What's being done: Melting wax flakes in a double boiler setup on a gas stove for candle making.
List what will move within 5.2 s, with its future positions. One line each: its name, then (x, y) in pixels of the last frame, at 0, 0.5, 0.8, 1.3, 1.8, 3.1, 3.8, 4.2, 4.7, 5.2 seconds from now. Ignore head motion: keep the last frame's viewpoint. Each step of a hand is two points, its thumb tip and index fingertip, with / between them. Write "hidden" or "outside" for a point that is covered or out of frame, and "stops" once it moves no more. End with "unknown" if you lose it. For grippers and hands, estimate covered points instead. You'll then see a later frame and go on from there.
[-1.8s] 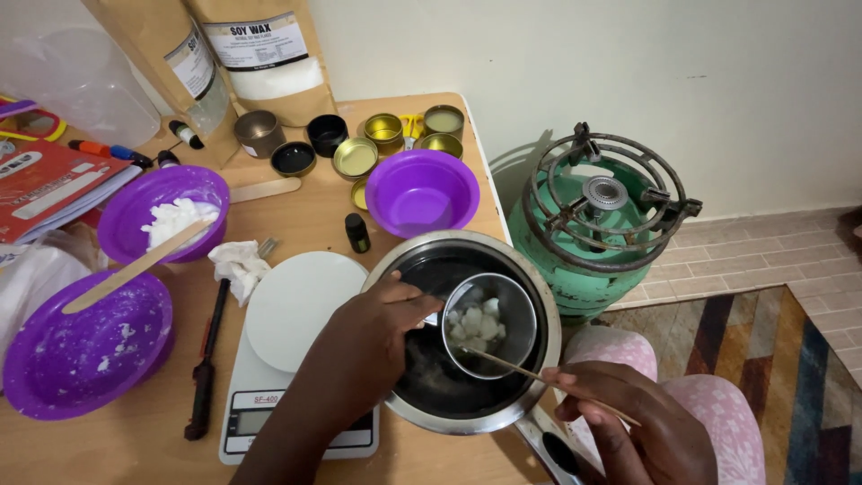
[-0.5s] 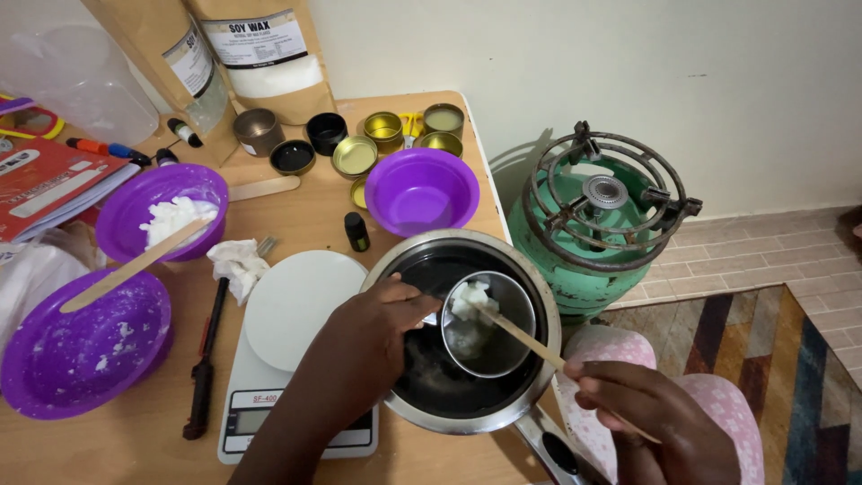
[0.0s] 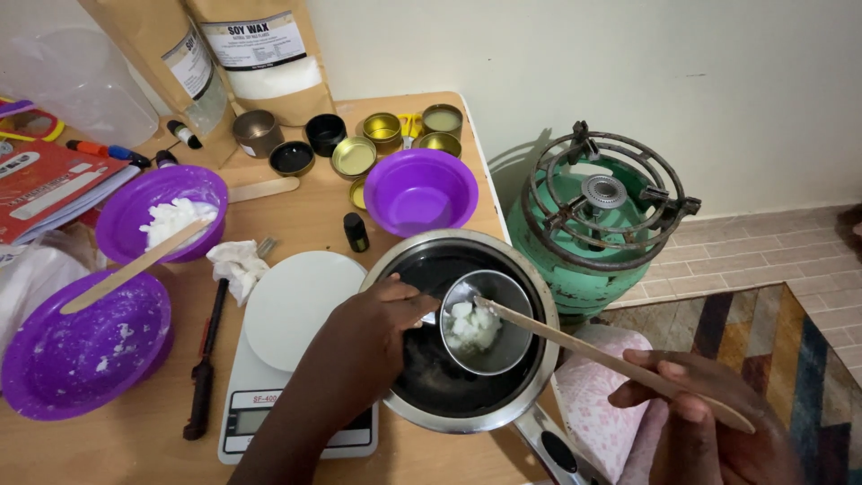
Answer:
small steel melting cup: (486, 323) (485, 321) (484, 317) (484, 315) (485, 323) (490, 332) (489, 334) (491, 335) (491, 334) (495, 341)
flat wooden stirring stick: (606, 361) (619, 355) (618, 357) (617, 356) (560, 369) (567, 359) (557, 372) (574, 362) (561, 371) (553, 363)
right hand: (693, 400)/(670, 372) (717, 394)/(690, 366) (712, 390)/(687, 364) (711, 392)/(686, 365) (615, 394)/(601, 370) (605, 401)/(599, 381) (607, 396)/(593, 374) (611, 399)/(605, 379) (612, 389)/(594, 373) (606, 388)/(586, 370)

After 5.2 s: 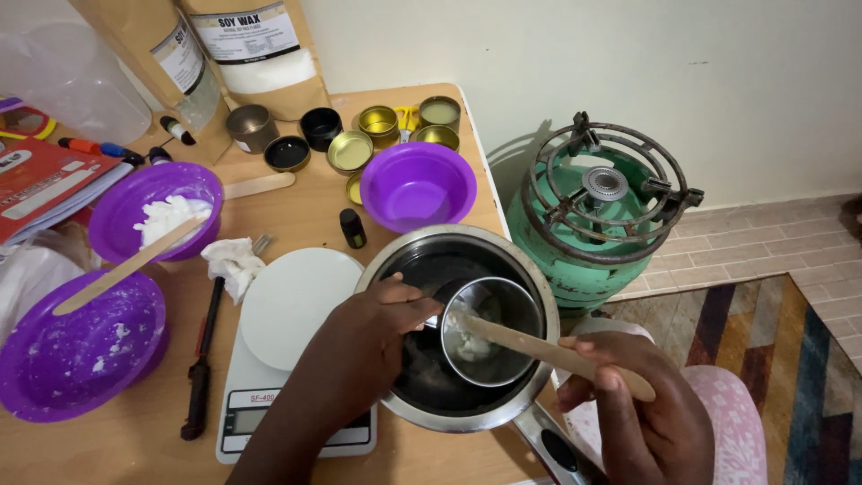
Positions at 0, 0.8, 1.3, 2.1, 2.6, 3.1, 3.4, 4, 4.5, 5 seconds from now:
flat wooden stirring stick: (551, 353) (558, 358) (552, 371) (571, 353) (568, 351) (557, 373) (552, 365) (571, 346) (569, 352) (561, 357)
right hand: (604, 378)/(584, 359) (590, 399)/(581, 378) (598, 389)/(582, 377) (635, 380)/(623, 363) (600, 396)/(590, 379) (607, 389)/(587, 378) (606, 385)/(591, 370) (614, 399)/(596, 378) (611, 379)/(595, 371) (621, 381)/(609, 362)

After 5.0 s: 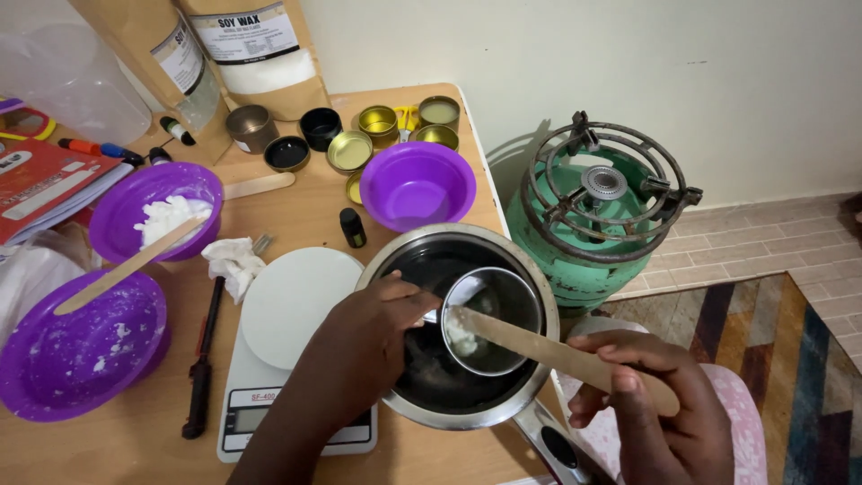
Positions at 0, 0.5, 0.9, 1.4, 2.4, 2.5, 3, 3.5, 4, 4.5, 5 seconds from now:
flat wooden stirring stick: (562, 356) (581, 350) (583, 354) (587, 352) (569, 364) (569, 364) (563, 366) (579, 365) (556, 377) (539, 358) (524, 385)
right hand: (621, 379)/(610, 361) (660, 375)/(646, 361) (661, 377)/(646, 361) (661, 372)/(651, 355) (624, 384)/(603, 371) (624, 384)/(602, 371) (618, 390)/(599, 371) (635, 395)/(620, 374) (595, 399)/(583, 387) (587, 422)/(567, 408) (565, 437)/(547, 419)

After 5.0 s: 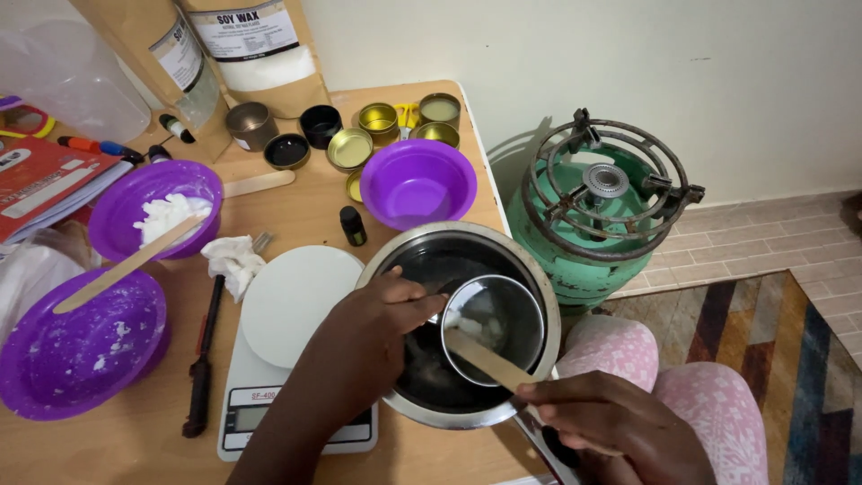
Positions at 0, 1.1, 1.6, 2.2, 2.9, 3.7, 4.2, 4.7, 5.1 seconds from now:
flat wooden stirring stick: (525, 387) (554, 376) (543, 370) (529, 367) (550, 374) (549, 365) (546, 362) (578, 366) (546, 372)
right hand: (566, 439)/(547, 420) (597, 404)/(579, 390) (588, 429)/(558, 408) (570, 440)/(539, 436) (601, 404)/(582, 381) (591, 415)/(572, 400) (593, 412)/(564, 402) (645, 399)/(639, 380) (588, 401)/(577, 375)

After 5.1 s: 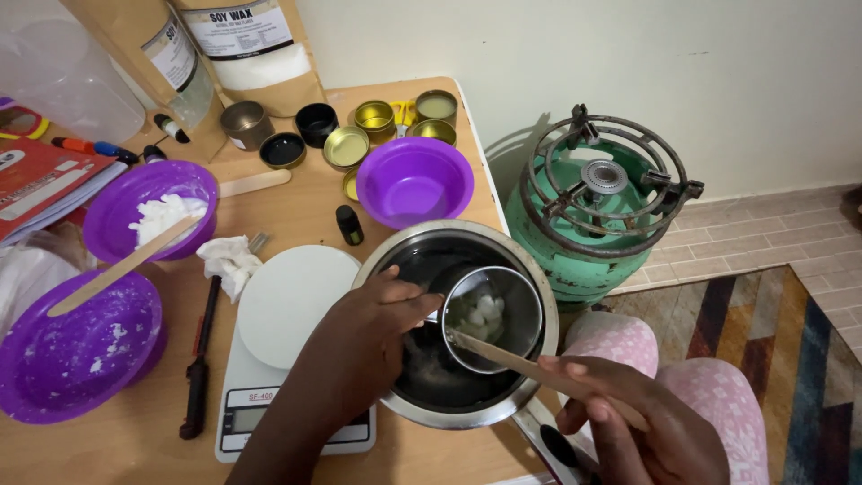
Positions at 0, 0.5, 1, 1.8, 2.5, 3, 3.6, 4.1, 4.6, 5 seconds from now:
flat wooden stirring stick: (545, 376) (548, 367) (541, 363) (571, 355) (557, 381) (549, 364) (569, 367) (552, 375) (557, 366) (550, 363)
right hand: (589, 406)/(577, 379) (590, 419)/(578, 409) (565, 427)/(549, 408) (632, 407)/(617, 388) (613, 404)/(590, 364) (596, 419)/(570, 388) (631, 424)/(604, 393) (617, 419)/(586, 390) (608, 408)/(583, 393) (594, 428)/(567, 407)

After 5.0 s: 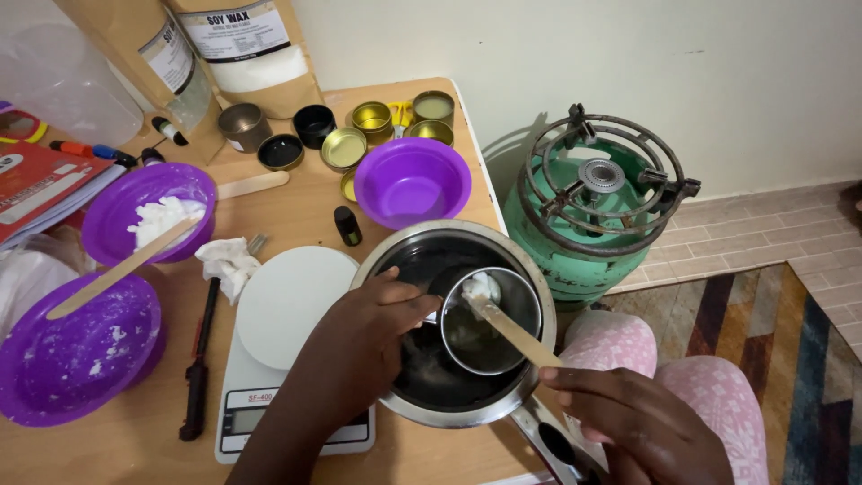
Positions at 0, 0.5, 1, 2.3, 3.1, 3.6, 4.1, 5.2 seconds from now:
flat wooden stirring stick: (548, 361) (541, 379) (547, 361) (541, 359) (553, 360) (544, 377) (551, 360) (535, 381)
right hand: (593, 425)/(566, 405) (594, 417)/(574, 392) (606, 420)/(571, 407) (555, 422)/(565, 414) (620, 396)/(599, 363) (594, 419)/(570, 390) (602, 420)/(563, 406) (581, 421)/(559, 389)

